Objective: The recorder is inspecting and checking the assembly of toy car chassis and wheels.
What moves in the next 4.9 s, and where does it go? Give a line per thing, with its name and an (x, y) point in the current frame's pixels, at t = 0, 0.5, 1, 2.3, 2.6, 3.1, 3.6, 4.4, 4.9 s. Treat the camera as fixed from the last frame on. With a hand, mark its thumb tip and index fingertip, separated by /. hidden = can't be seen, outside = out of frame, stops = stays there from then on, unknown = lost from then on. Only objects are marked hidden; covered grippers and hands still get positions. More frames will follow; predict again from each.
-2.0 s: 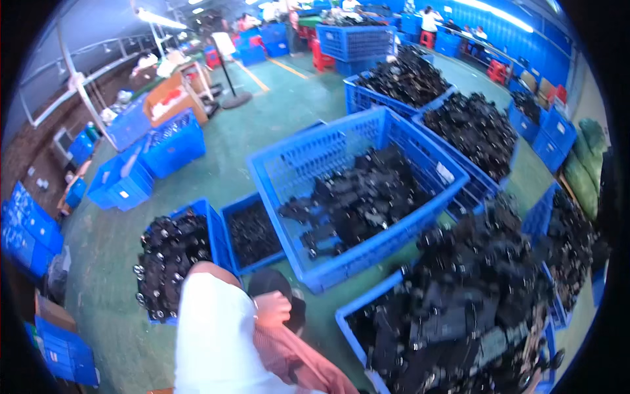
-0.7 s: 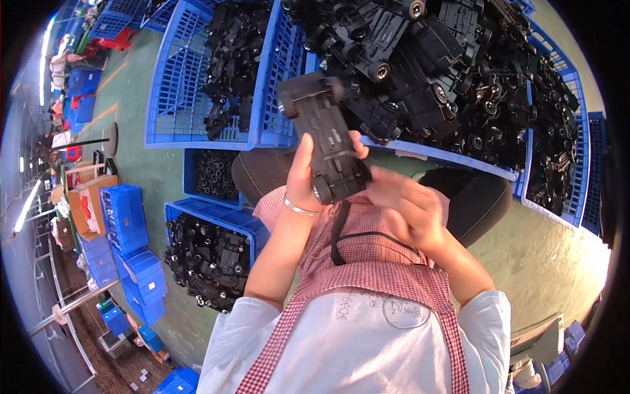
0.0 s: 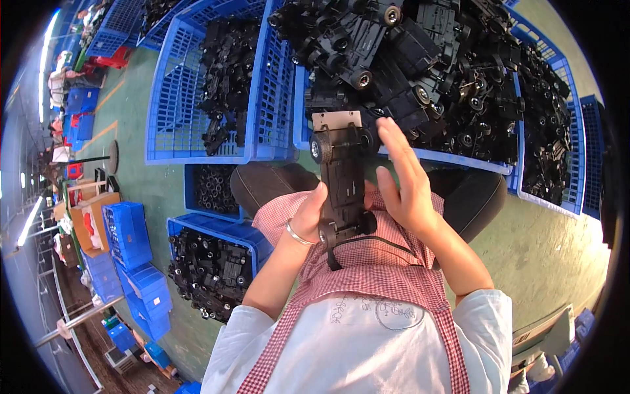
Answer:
black toy car chassis with wheels: (343, 177) (333, 191) (357, 198) (362, 196) (373, 171) (505, 200) hidden hidden hidden
black toy car chassis with wheels: hidden hidden hidden hidden hidden hidden hidden (529, 71) (330, 165)
left hand: (317, 179)/(364, 178) (303, 180)/(353, 183) (340, 203)/(365, 186) (334, 169)/(361, 167) (347, 165)/(371, 159) (369, 201)/(375, 196) (371, 206)/(379, 202) (378, 202)/(385, 194) (319, 165)/(360, 152)
right hand: (392, 168)/(387, 138) (385, 173)/(388, 145) (383, 170)/(386, 146) (367, 167)/(362, 154) (389, 203)/(385, 194) (500, 218)/(496, 215) (438, 159)/(440, 139) (531, 82)/(546, 79) (365, 220)/(370, 183)

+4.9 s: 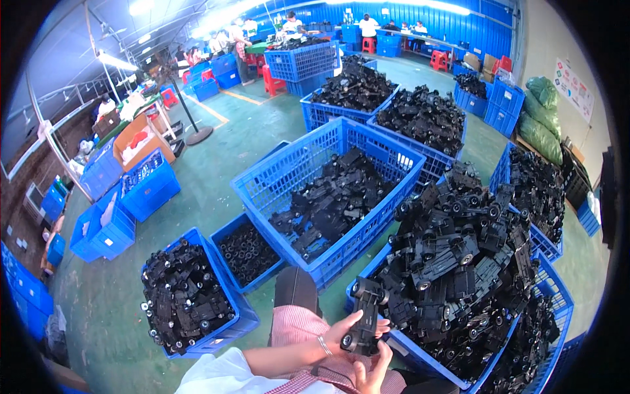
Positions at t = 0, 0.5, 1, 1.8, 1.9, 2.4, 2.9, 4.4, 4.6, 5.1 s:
black toy car chassis with wheels: (365, 315) (352, 291) (353, 303) (355, 304) (357, 308) (359, 326) (367, 327) hidden hidden hidden
black toy car chassis with wheels: (486, 276) (486, 276) (486, 276) (486, 276) (486, 276) (486, 276) (486, 276) (486, 276) (485, 267) (498, 270)
left hand: (361, 310)/(386, 320) (346, 280)/(374, 291) (354, 298)/(368, 298) (355, 304)/(368, 302) (359, 308)/(371, 303) (350, 317)/(376, 334) (368, 336)/(378, 325) (354, 363)/(359, 359) (351, 365)/(357, 360) (353, 370)/(361, 364)
right hand: (359, 360)/(381, 340) (387, 342)/(387, 332) (374, 348)/(378, 332) (372, 346)/(377, 333) (376, 347)/(379, 336) (392, 338)/(394, 322) (389, 337)/(397, 320) (470, 293)/(483, 286) (467, 283)/(477, 278) (500, 291)/(498, 290)

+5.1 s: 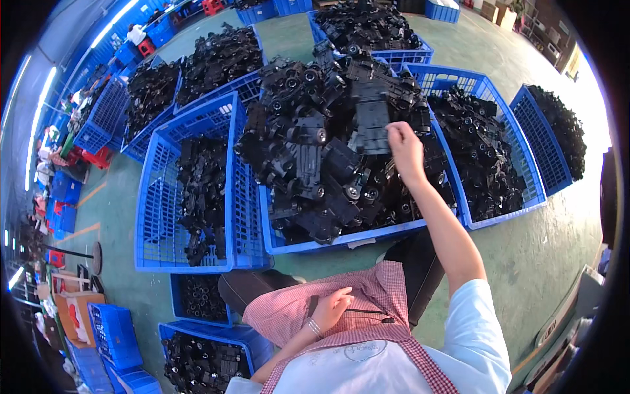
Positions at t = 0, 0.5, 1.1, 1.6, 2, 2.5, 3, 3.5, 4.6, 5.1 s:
black toy car chassis with wheels: (371, 116) (371, 147) (278, 269) (289, 270) (305, 273) (331, 286) (275, 267) (257, 256) (260, 261) (259, 255)
left hand: (347, 300)/(349, 289) (325, 273)/(309, 245) (274, 269)/(297, 261) (283, 272)/(301, 263) (298, 271)/(319, 271) (325, 276)/(340, 283) (273, 278)/(291, 264) (241, 261)/(269, 243) (241, 270)/(275, 247) (261, 263)/(269, 247)
right hand: (391, 130)/(390, 130) (368, 210)/(370, 182) (330, 297)/(328, 301) (332, 266)/(324, 259) (341, 261)/(332, 256) (331, 263)/(322, 248) (330, 281)/(320, 268) (333, 299)/(320, 293) (314, 294)/(302, 276) (299, 283)/(303, 274)

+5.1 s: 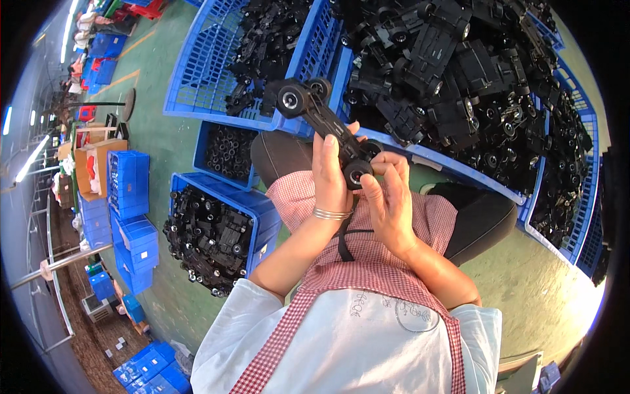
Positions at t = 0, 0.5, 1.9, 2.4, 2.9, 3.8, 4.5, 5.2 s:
black toy car chassis with wheels: (327, 128) (360, 138) (379, 194) (592, 172) hidden hidden hidden hidden
black toy car chassis with wheels: hidden hidden hidden (528, 31) (528, 31) (528, 31) (528, 31) (518, 22)
left hand: (325, 138)/(340, 122) (339, 150)/(375, 145) (363, 164)/(360, 152) (383, 178)/(390, 173) (386, 198)/(391, 190) (400, 191)/(398, 187) (405, 196)/(413, 185) (400, 205)/(405, 194)
right hand: (362, 183)/(370, 174) (389, 172)/(400, 145) (379, 209)/(380, 189) (540, 215)/(536, 200) (408, 191)/(406, 176) (396, 191)/(390, 186) (464, 155)/(456, 157) (523, 63)/(537, 44)

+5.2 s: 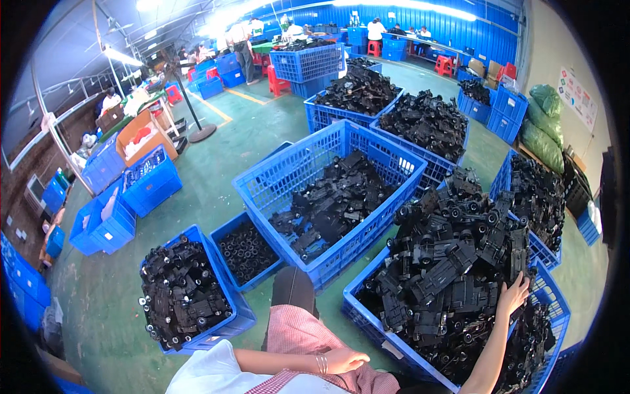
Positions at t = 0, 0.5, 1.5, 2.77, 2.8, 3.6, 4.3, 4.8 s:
black toy car chassis with wheels: (518, 253) (520, 256) (523, 272) (368, 305) (368, 305) (364, 328) (356, 300) (347, 294)
left hand: (361, 365)/(369, 359) (361, 369)/(368, 365) (365, 366)/(374, 361) (354, 290)/(382, 311) (355, 291)/(382, 311) (345, 308)/(375, 336) (352, 290)/(369, 303) (341, 283)/(361, 294)
right hand: (507, 286)/(525, 270) (512, 288)/(525, 274) (529, 295)/(530, 289) (395, 354)/(397, 339) (390, 354)/(392, 338) (403, 345)/(395, 339) (356, 350)/(367, 330) (350, 355)/(354, 341)

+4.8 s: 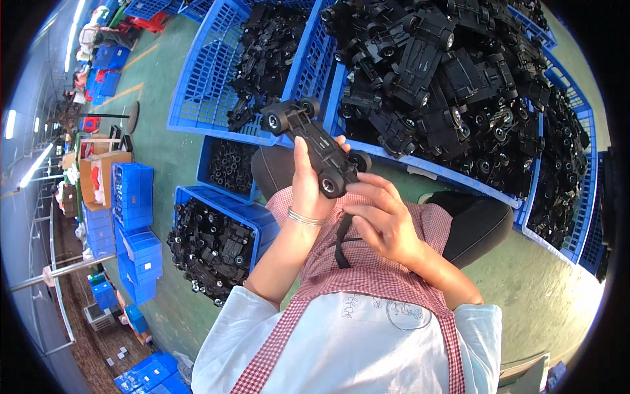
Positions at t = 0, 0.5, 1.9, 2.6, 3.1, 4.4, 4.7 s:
black toy car chassis with wheels: (315, 146) (335, 147) hidden hidden hidden hidden hidden
black toy car chassis with wheels: (443, 131) (443, 131) (443, 131) (479, 100) (378, 136) (344, 140) (342, 142)
left hand: (296, 139)/(332, 135) (322, 159)/(358, 150) (385, 209)/(391, 199) (421, 118)/(420, 85) (375, 121)/(404, 124) (329, 122)/(354, 105) (333, 126)/(365, 118)
right hand: (359, 220)/(351, 203) (378, 191)/(378, 171) (438, 128)/(460, 110) (504, 138)/(519, 127) (385, 198)/(382, 187) (408, 185)/(400, 170) (406, 182)/(395, 169)

